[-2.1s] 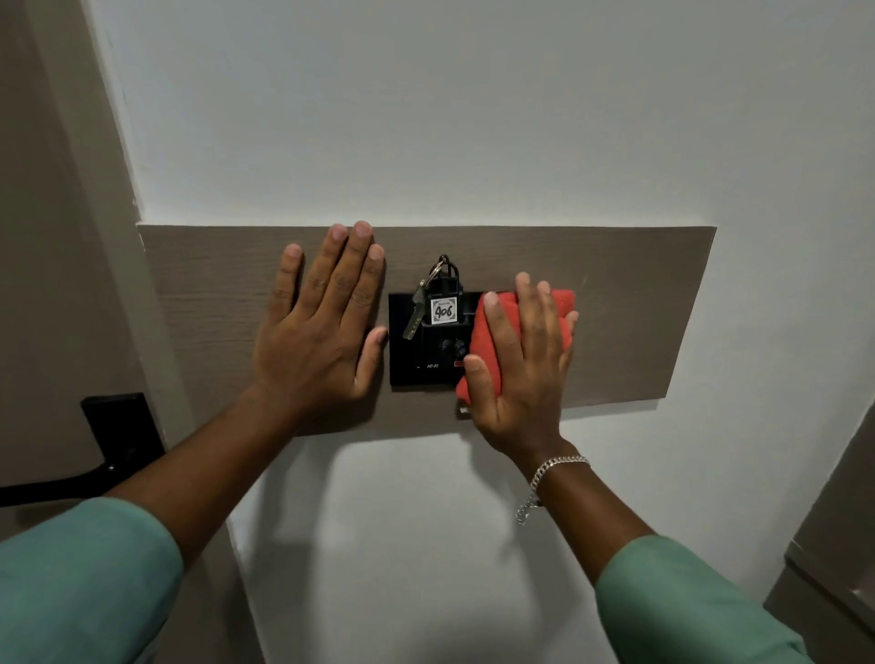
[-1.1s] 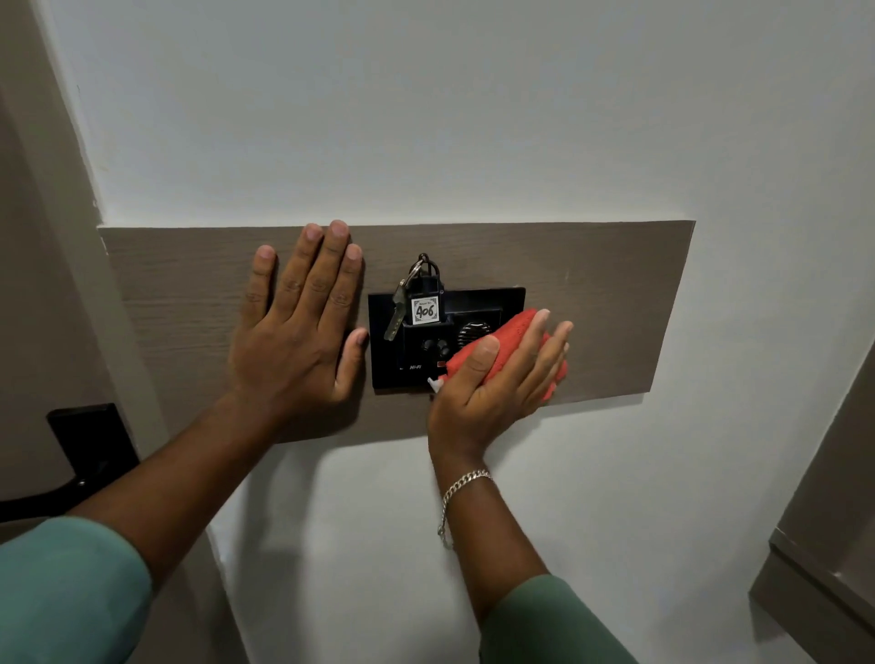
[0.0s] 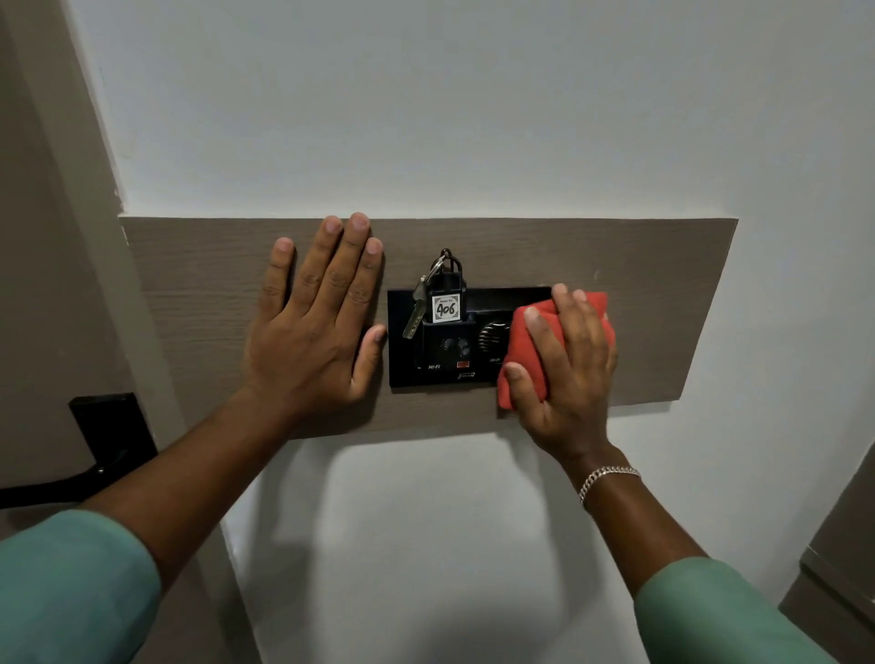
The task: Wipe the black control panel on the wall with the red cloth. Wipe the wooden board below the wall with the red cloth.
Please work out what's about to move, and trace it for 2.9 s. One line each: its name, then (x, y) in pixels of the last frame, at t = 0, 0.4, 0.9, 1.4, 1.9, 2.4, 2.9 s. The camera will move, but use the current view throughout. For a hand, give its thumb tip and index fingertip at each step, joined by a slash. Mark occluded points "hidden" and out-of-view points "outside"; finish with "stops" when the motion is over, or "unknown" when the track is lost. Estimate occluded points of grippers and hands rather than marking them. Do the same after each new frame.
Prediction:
folded red cloth: (554, 350) (467, 326) (478, 347) (525, 333) (539, 349) (807, 434) outside
left hand: (375, 316)/(364, 231) (374, 316)/(362, 232) (375, 318)/(364, 233) (377, 317)/(358, 230) (528, 347)/(522, 271) (798, 422)/(804, 409) outside
right hand: (513, 355)/(532, 305) (433, 325)/(458, 266) (435, 356)/(460, 293) (487, 341)/(512, 281) (535, 353)/(536, 294) (761, 457)/(852, 356) outside

